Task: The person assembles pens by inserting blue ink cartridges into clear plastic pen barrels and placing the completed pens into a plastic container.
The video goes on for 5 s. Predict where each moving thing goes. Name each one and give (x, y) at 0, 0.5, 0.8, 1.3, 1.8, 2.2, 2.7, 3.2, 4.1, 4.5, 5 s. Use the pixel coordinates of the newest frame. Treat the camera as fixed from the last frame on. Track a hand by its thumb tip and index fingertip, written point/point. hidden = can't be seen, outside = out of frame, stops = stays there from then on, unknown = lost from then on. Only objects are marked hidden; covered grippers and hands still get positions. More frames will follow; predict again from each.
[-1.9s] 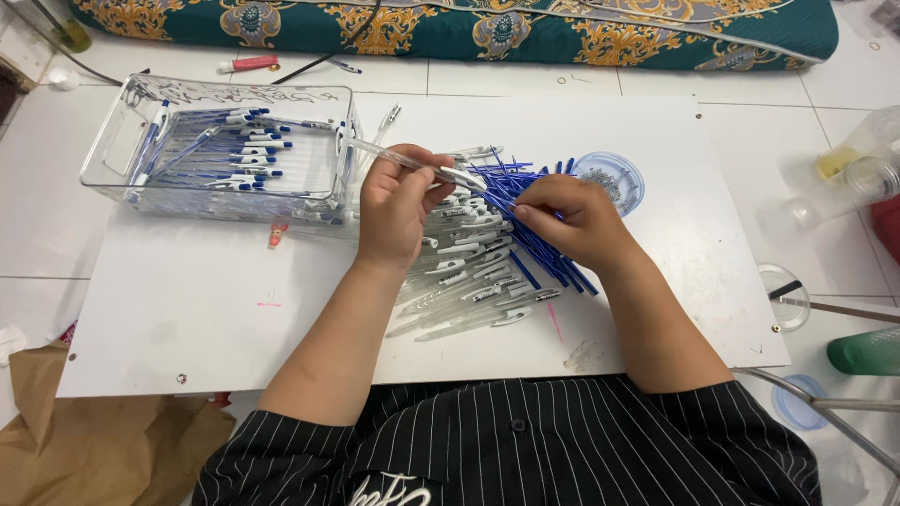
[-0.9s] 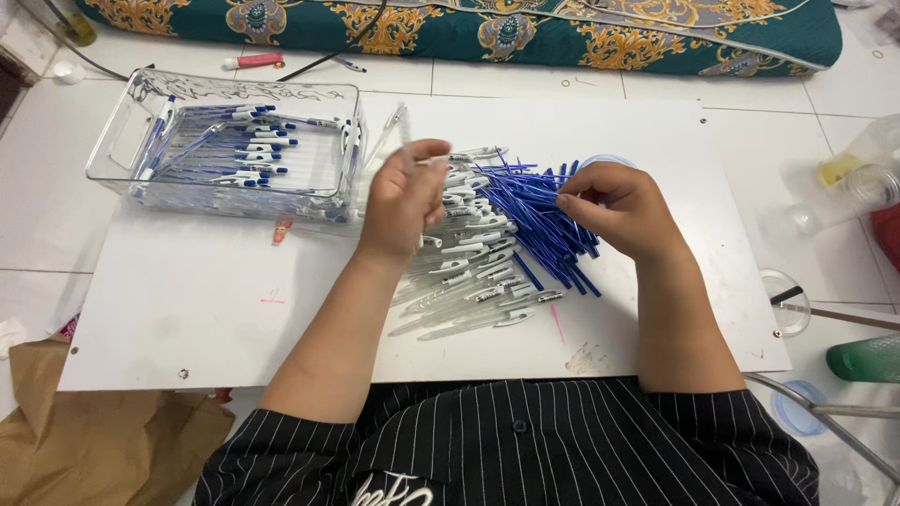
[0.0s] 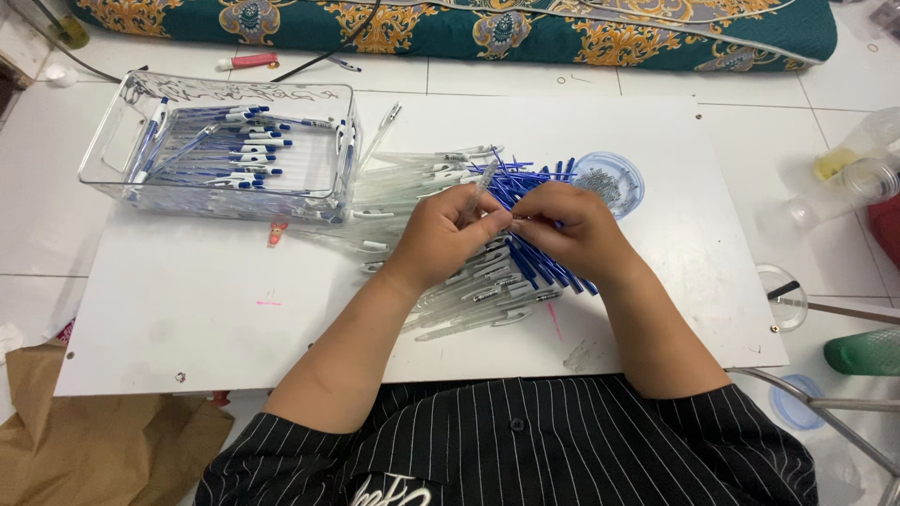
clear pen barrel with white clip: (478, 190) (463, 206) hidden hidden hidden hidden hidden hidden hidden hidden hidden
clear pen barrel with white clip: hidden hidden hidden hidden (245, 154) (437, 168) (483, 200) (480, 197) (436, 187) (420, 176) (434, 178)
blue ink cartridge: hidden hidden hidden hidden hidden hidden (495, 197) (495, 194) (542, 166) (548, 157) (556, 170)
left hand: (505, 220)/(501, 213) (482, 216)/(483, 182) (482, 224)/(476, 184) (244, 128)/(263, 119) (270, 157)/(277, 150) (456, 170)/(475, 151) (481, 206)/(498, 192) (481, 202)/(492, 190) (459, 189)/(470, 170) (435, 180)/(448, 165) (443, 197)/(477, 177)
right hand: (513, 221)/(506, 213) (614, 172)/(617, 164) (615, 182)/(617, 167) (627, 166)/(623, 169) (613, 172)/(608, 170) (541, 182)/(536, 162) (552, 171)/(544, 170) (561, 164)/(551, 192) (604, 148)/(592, 167) (613, 146)/(604, 147) (614, 143)/(602, 143)

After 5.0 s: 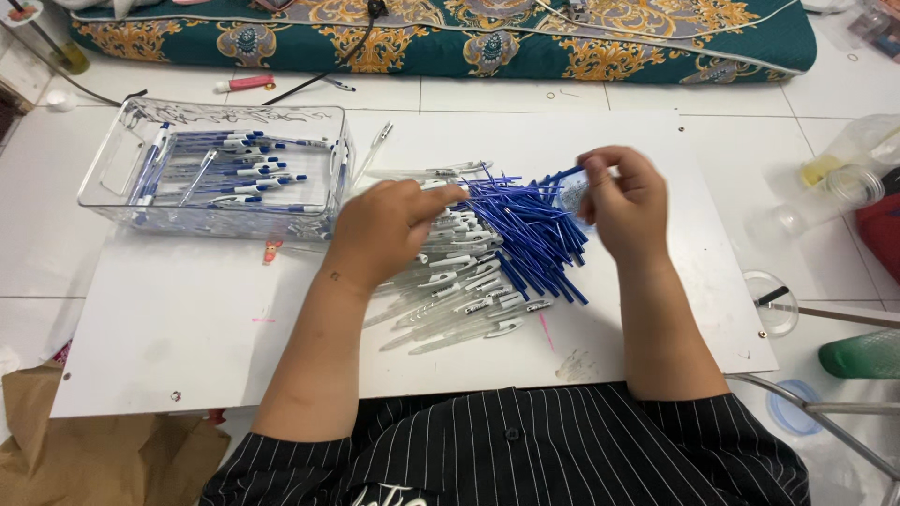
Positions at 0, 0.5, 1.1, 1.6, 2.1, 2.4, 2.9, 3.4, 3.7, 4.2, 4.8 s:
clear pen barrel with white clip: (422, 195) (418, 197) (418, 196) (477, 194) (462, 188) (416, 211) hidden hidden hidden hidden hidden
blue ink cartridge: (540, 184) (530, 229) (569, 170) hidden hidden hidden hidden hidden hidden hidden hidden
clear pen barrel with white clip: hidden hidden hidden hidden hidden hidden hidden (262, 182) (322, 132) (455, 201) (459, 230)
blue ink cartridge: hidden hidden hidden hidden hidden hidden hidden hidden hidden (469, 197) (476, 226)
left hand: (431, 213)/(464, 194) (420, 197)/(453, 179) (432, 197)/(461, 174) (485, 208)/(491, 209) (479, 206)/(486, 209) (445, 216)/(439, 201) (395, 199)/(396, 175) (285, 180)/(288, 173) (333, 136)/(355, 113) (455, 208)/(478, 184) (452, 234)/(481, 218)
right hand: (593, 158)/(583, 157) (524, 238)/(522, 216) (593, 172)/(592, 171) (547, 173)/(493, 206) (519, 205)/(503, 219) (588, 185)/(588, 169) (598, 195)/(600, 180) (597, 194)/(594, 182) (612, 168)/(610, 155) (526, 184)/(517, 169) (544, 205)/(536, 239)

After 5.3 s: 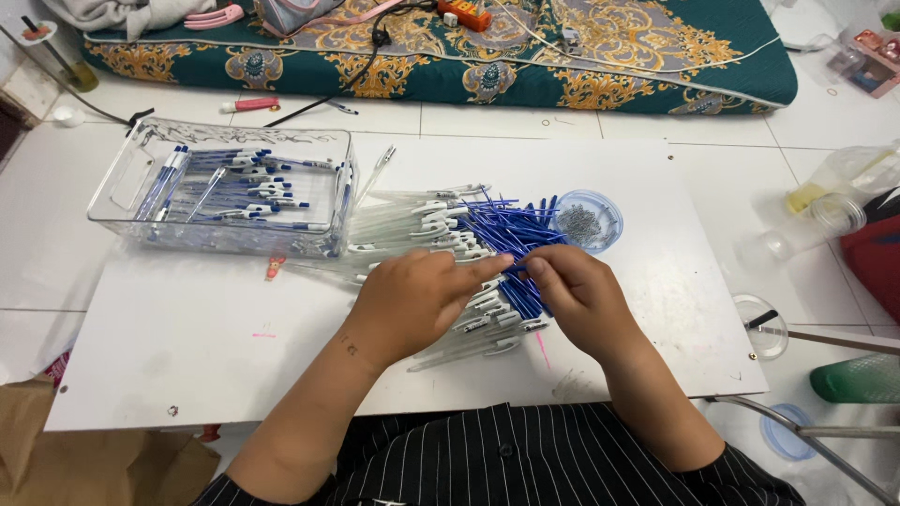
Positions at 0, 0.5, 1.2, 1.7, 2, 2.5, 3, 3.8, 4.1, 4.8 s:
clear pen barrel with white clip: (464, 274) (458, 278) (457, 287) (447, 266) (429, 247) (486, 205) (479, 209) (433, 229) (459, 244) (427, 238)
blue ink cartridge: (492, 268) (491, 277) (500, 282) (528, 255) (520, 247) hidden hidden hidden hidden hidden
left hand: (473, 287)/(506, 259) (475, 295)/(503, 269) (478, 291)/(497, 269) (467, 271)/(474, 249) (455, 253)/(463, 233) (516, 233)/(533, 232) (490, 229)/(500, 221) (442, 243)/(477, 223) (474, 251)/(510, 234) (443, 250)/(450, 234)
right hand: (535, 258)/(522, 268) (530, 271)/(523, 266) (528, 266)/(523, 294) (586, 232)/(565, 278) (542, 254)/(542, 241) (577, 209)/(518, 227) (562, 232)/(550, 247) (560, 228)/(561, 227) (515, 253)/(514, 228) (596, 231)/(601, 213)

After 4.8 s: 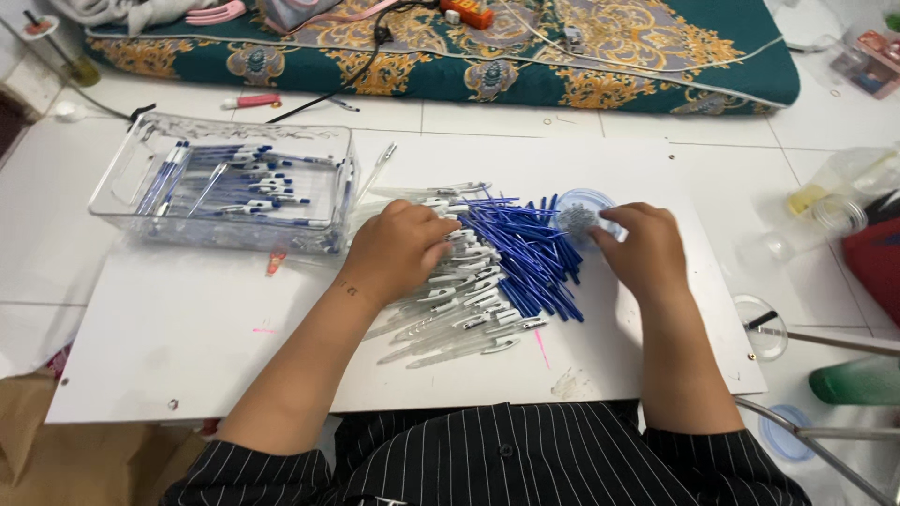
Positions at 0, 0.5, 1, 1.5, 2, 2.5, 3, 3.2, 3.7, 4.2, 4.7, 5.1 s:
clear pen barrel with white clip: hidden (262, 203) (386, 167) (465, 247) (441, 241) (452, 245) (423, 224) (451, 227) (474, 220) (411, 235) hidden hidden
blue ink cartridge: hidden hidden hidden (477, 242) (540, 217) (512, 240) hidden hidden hidden hidden hidden hidden
left hand: (445, 247)/(452, 231) (282, 211)/(296, 194) (412, 170)/(427, 153) (469, 255)/(497, 222) (455, 252)/(486, 230) (463, 248)/(497, 237) (423, 233)/(459, 221) (461, 240)/(495, 220) (484, 231)/(496, 230) (430, 250)/(434, 229) (272, 198)/(274, 182) (298, 190)/(299, 182)
right hand: (597, 230)/(602, 212) (610, 226)/(609, 217) (578, 205)/(573, 193) (522, 224)/(516, 227) (611, 195)/(587, 230) (525, 246)/(518, 225) (548, 244)/(544, 234) (539, 225)/(531, 220) (536, 229)/(518, 234) (583, 209)/(587, 198) (632, 195)/(637, 194) (622, 204)/(626, 197)

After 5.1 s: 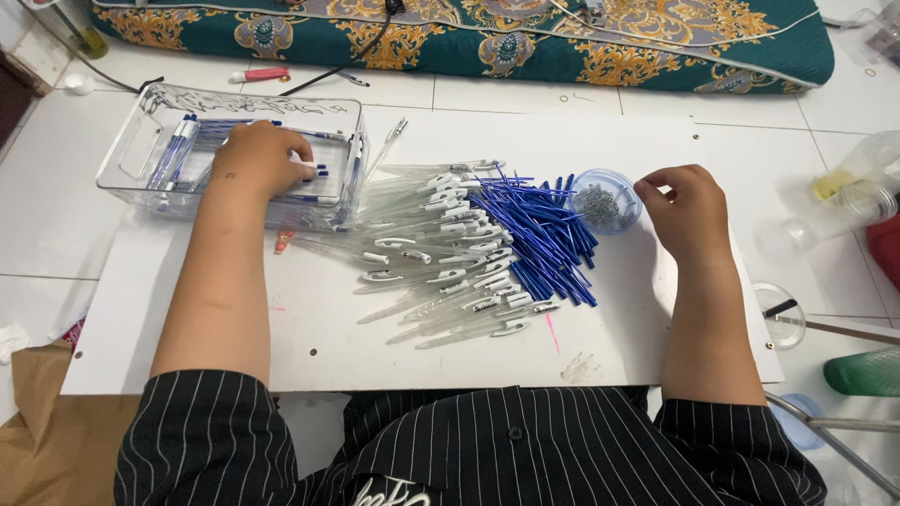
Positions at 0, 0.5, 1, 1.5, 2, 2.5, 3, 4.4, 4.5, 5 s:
clear pen barrel with white clip: (276, 166) (442, 182) (473, 223) (468, 215) (467, 205) (489, 191) (463, 210) (403, 196) hidden hidden
blue ink cartridge: hidden hidden (485, 222) (559, 200) (542, 226) hidden hidden hidden hidden hidden
left hand: (308, 166)/(308, 158) (446, 195)/(478, 161) (484, 230)/(510, 188) (476, 226)/(498, 204) (476, 216)/(498, 201) (501, 212)/(525, 224) (466, 224)/(511, 216) (412, 199)/(426, 184) (414, 205)/(433, 192) (423, 211)/(440, 188)
right hand: (642, 186)/(647, 179) (554, 201)/(548, 189) (537, 214)/(526, 212) (619, 188)/(595, 223) (558, 234)/(562, 218) (556, 212)/(536, 237) (573, 228)/(566, 237) (461, 243)/(433, 246) (459, 241)/(435, 243) (436, 253)/(435, 253)

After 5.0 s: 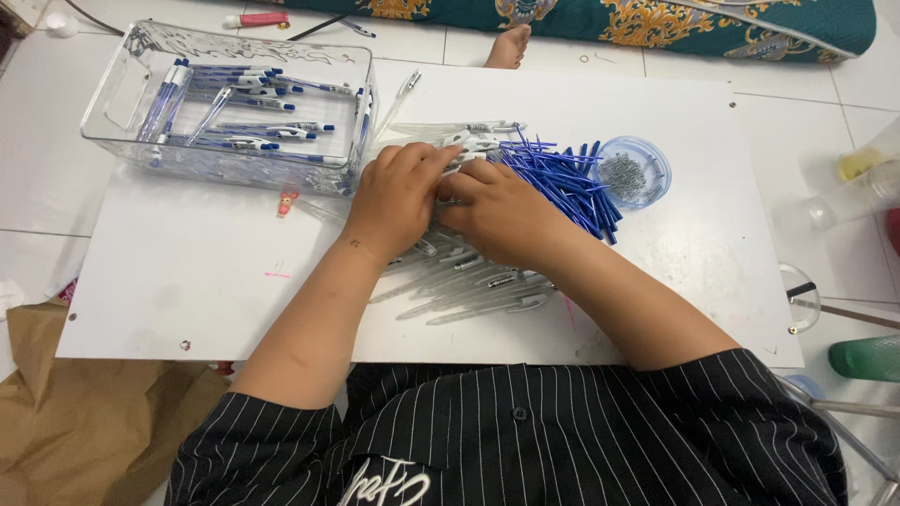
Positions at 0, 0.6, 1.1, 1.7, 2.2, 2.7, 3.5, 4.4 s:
clear pen barrel with white clip: hidden hidden (289, 130) (511, 175) (509, 190) (511, 184) (504, 185) (457, 166)
blue ink cartridge: hidden hidden hidden (523, 174) (521, 187) (522, 184) (516, 184) (563, 157)
left hand: (438, 175)/(458, 150) (308, 82)/(334, 50) (298, 127)/(313, 124) (528, 178)/(553, 154) (513, 204)/(539, 178) (513, 195)/(532, 174) (504, 198)/(527, 177) (467, 174)/(490, 155)
right hand: (451, 222)/(449, 222) (605, 154)/(601, 152) (635, 150)/(634, 142) (566, 188)/(561, 170) (574, 175)/(564, 179) (587, 169)/(576, 207) (568, 180)/(558, 173) (634, 148)/(616, 157)

